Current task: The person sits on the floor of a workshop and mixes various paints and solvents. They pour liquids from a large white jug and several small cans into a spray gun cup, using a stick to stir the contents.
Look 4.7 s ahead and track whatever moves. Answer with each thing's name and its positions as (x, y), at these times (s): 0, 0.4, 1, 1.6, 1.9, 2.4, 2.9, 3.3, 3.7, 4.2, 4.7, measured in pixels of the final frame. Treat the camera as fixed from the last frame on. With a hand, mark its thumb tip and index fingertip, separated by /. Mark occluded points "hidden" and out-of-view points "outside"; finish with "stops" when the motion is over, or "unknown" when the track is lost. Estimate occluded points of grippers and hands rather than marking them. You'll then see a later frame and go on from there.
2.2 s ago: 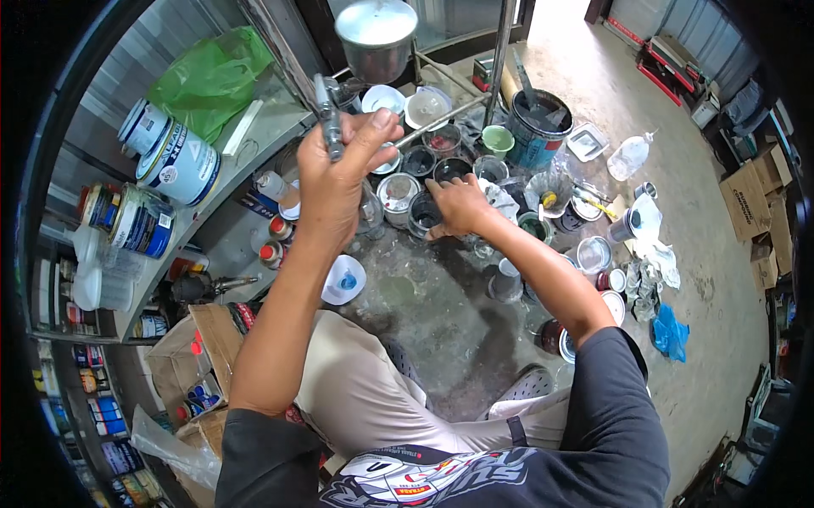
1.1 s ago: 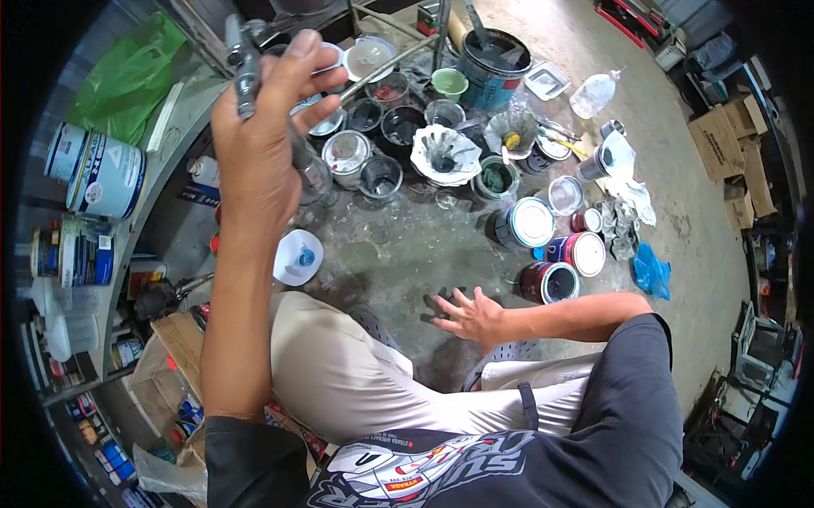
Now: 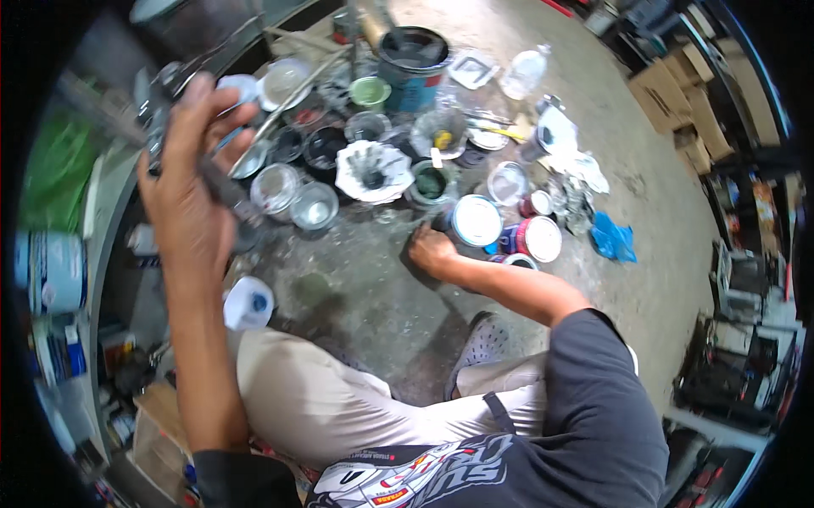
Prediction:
metal spray gun with cup: (160, 91) (209, 72) (211, 69) (251, 63) (232, 66) (305, 47) (282, 50) (245, 65) (221, 73) (217, 70) (277, 51)
paint can with blue-rimmed lid: (473, 221) (473, 221) (473, 221) (473, 221) (473, 221) (473, 221) (467, 225) (425, 263) stops
small blue cap: (490, 247) (490, 247) (490, 247) (490, 247) (490, 247) (490, 247) (490, 247) (490, 247) (487, 246) (505, 264) hidden
left hand: (191, 100)/(215, 86) (202, 98)/(226, 91) (232, 90)/(244, 87) (264, 85)/(279, 94) (239, 96)/(259, 106) (308, 72)/(322, 92) (297, 81)/(308, 98) (264, 93)/(274, 108) (232, 103)/(259, 120) (229, 103)/(257, 119) (303, 92)/(311, 123)
right hand: (421, 253)/(422, 244) (411, 245)/(416, 242) (402, 284)/(405, 283) (549, 201)/(547, 195) (571, 201)/(570, 201) (531, 261)/(533, 259) (486, 252)/(467, 199) (434, 293)/(429, 234) (493, 245)/(494, 239) (499, 266)/(511, 246) (498, 207)/(513, 170)

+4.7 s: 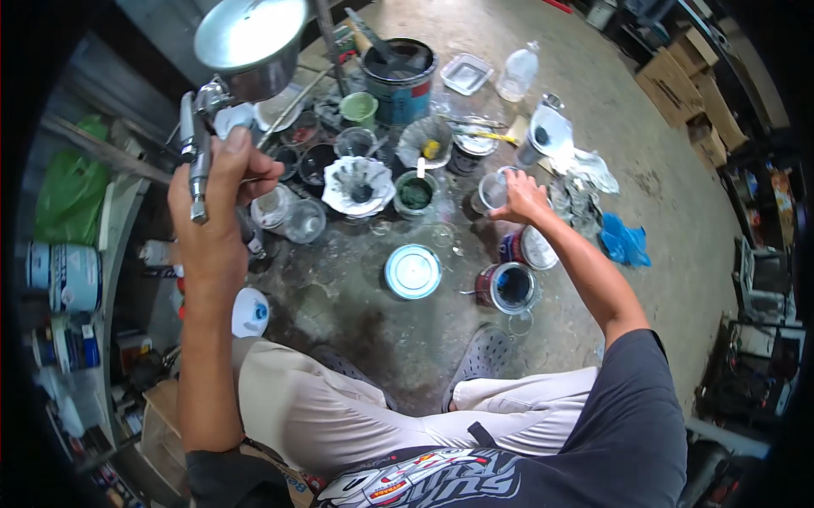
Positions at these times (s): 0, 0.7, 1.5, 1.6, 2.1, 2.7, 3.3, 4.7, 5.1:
metal spray gun with cup: (210, 102) (157, 129) (141, 146) (141, 145) (171, 130) (217, 99) (199, 108) (244, 95) (225, 97)
clear plastic mixing cup: (492, 192) (337, 270) stops
red paint can with white lid: (534, 248) (534, 248) (534, 248) (534, 248) (534, 248) (543, 244) (462, 202) (466, 203) (458, 204)
left hand: (231, 132)/(251, 153) (185, 152)/(209, 167) (158, 160)/(192, 179) (153, 159)/(190, 178) (160, 148)/(194, 159) (216, 117)/(243, 138) (200, 127)/(228, 146) (271, 99)/(289, 134) (243, 110)/(270, 142)
right hand: (495, 214)/(510, 174) (360, 290)/(340, 247) (425, 139)/(417, 130) (428, 150)/(422, 142) (528, 232)/(526, 222) (555, 274)/(545, 217) (473, 234)/(464, 176) (482, 225)/(462, 171) (476, 228)/(461, 174)

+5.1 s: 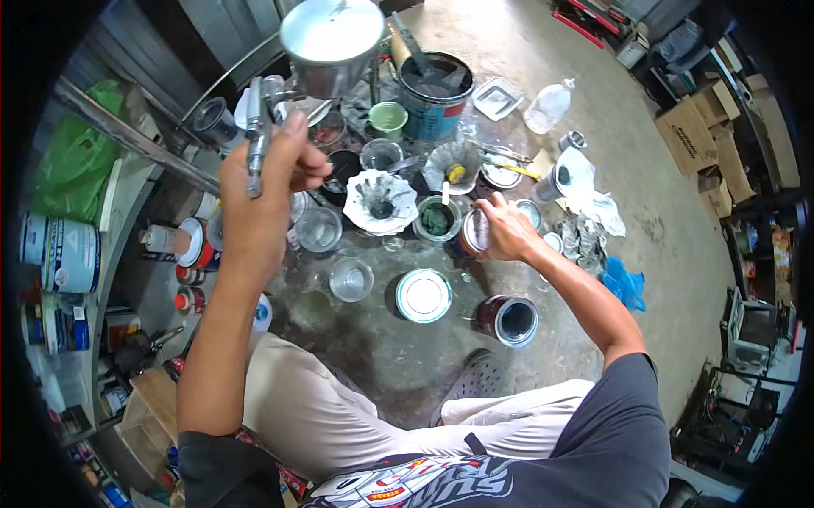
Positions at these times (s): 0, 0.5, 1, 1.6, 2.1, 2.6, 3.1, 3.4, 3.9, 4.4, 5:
metal spray gun with cup: (272, 95) (278, 91) (268, 99) (260, 94) (259, 95) (259, 98) (245, 110) (248, 109) (274, 98) (290, 97) (308, 97)
red paint can with white lid: (474, 232) (479, 241) (494, 261) (515, 228) (509, 249) (475, 216) stops
blue plastic bag: (623, 283) (623, 283) (623, 283) (623, 283) (623, 283) (623, 283) (623, 283) (623, 283) (623, 283) (617, 287) (648, 246)
left hand: (292, 117)/(314, 155) (291, 118)/(311, 153) (290, 118)/(312, 158) (270, 117)/(293, 151) (268, 117)/(291, 149) (257, 118)/(277, 146) (242, 126)/(257, 147) (247, 124)/(258, 150) (274, 114)/(289, 136) (291, 114)/(301, 138) (302, 112)/(316, 142)
right hand: (488, 257)/(481, 203) (492, 267)/(482, 212) (509, 281)/(503, 228) (524, 252)/(528, 199) (516, 271)/(521, 221) (473, 230)/(489, 192) (484, 234)/(485, 232) (477, 231)/(479, 232) (496, 236)/(495, 227) (620, 287)/(624, 281) (538, 287)/(552, 268)

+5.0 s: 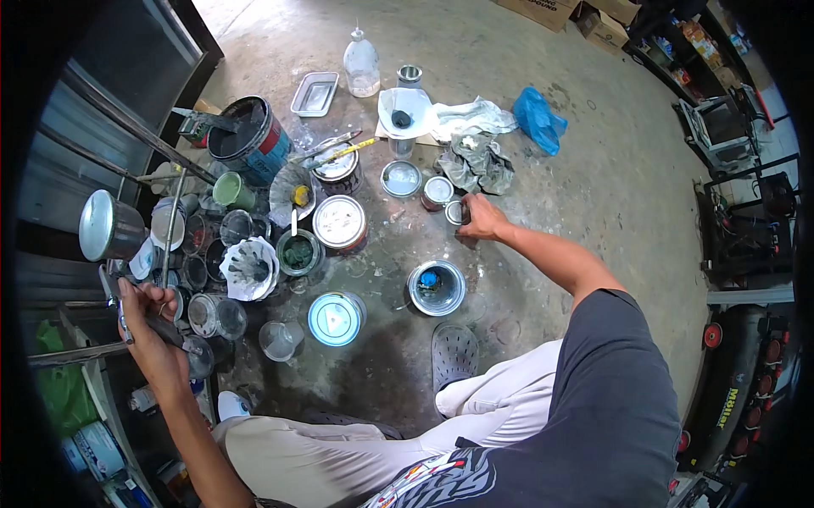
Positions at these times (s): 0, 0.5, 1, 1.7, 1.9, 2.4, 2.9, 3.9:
metal spray gun with cup: (117, 271) (112, 276) (111, 280) (110, 284) (107, 290) (111, 285) (108, 287) hidden
white paper paint strainer: (404, 113) (404, 113) (404, 113) (402, 112) (415, 87) (400, 112) (409, 98) (405, 103)
small round can lid: (455, 212) (454, 217) (401, 178) stops
left hand: (120, 285)/(145, 289) (117, 289)/(144, 295) (119, 294)/(146, 302) stops
right hand: (462, 231)/(466, 203) (457, 230)/(466, 212) (409, 174)/(425, 158) (436, 107)/(438, 111) (447, 91)/(450, 97) (422, 105)/(428, 107) (433, 97)/(433, 101) (429, 97)/(427, 96)

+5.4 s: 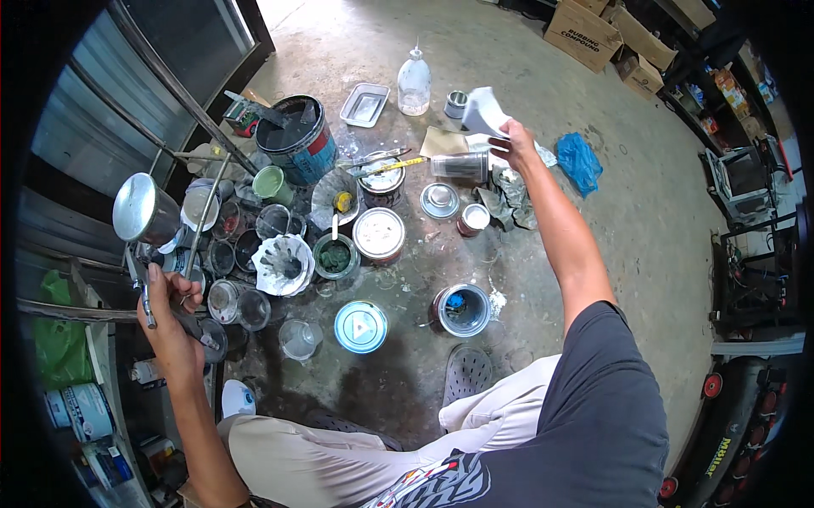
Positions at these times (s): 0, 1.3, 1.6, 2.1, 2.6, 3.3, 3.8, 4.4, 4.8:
metal spray gun with cup: (140, 254) (137, 255) (139, 258) (141, 255) (122, 271) (109, 288) (126, 264) (118, 273) (121, 265)
white paper paint strainer: (485, 113) (464, 119) (438, 131) (451, 131) (373, 148) (280, 263) stops
tall paint-stained plastic cup: (460, 166) (428, 155) (428, 161) (448, 155) stops
left hand: (149, 268)/(172, 281) (144, 269)/(167, 280) (144, 271)/(167, 282) (147, 267)/(171, 277) (133, 276)/(161, 288) (120, 300)/(149, 306) (134, 274)/(159, 280) (123, 289)/(148, 289) (126, 280)/(150, 283)
right hand: (503, 127)/(498, 127) (479, 130)/(475, 131) (452, 140)/(454, 142) (468, 137)/(472, 140) (401, 137)/(397, 145) (393, 202)/(410, 204) (490, 332)/(457, 277) (483, 330)/(452, 285) (485, 324)/(454, 279)

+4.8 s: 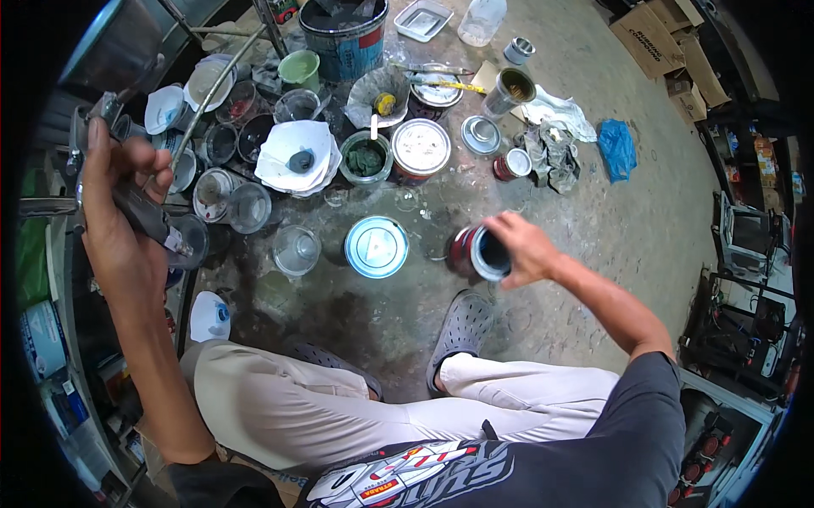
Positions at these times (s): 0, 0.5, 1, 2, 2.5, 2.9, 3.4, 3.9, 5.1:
metal spray gun with cup: (97, 114) (110, 104) (72, 165) (82, 157) (76, 161) (96, 138) (87, 146) (96, 134) (92, 117)
open red paint can: (481, 253) (525, 207) (453, 191) (453, 230) stops
small red can: (513, 165) (513, 165) (513, 165) (513, 165) (513, 165) (513, 165) (515, 164) (484, 166) (492, 185)
left hand: (96, 137)/(129, 145) (112, 128)/(145, 136) (76, 189)/(109, 190) (89, 172)/(118, 187) (81, 177)/(116, 190) (94, 158)/(123, 166) (90, 163)/(121, 167) (97, 149)/(133, 170) (97, 135)/(136, 155)
right hand: (505, 274)/(488, 218) (537, 238)/(539, 172) (462, 220)/(472, 159) (463, 178)/(467, 180) (475, 138)/(479, 138) (562, 138)/(565, 140) (519, 183)/(518, 152) (485, 186)/(492, 155) (477, 191)/(495, 173)

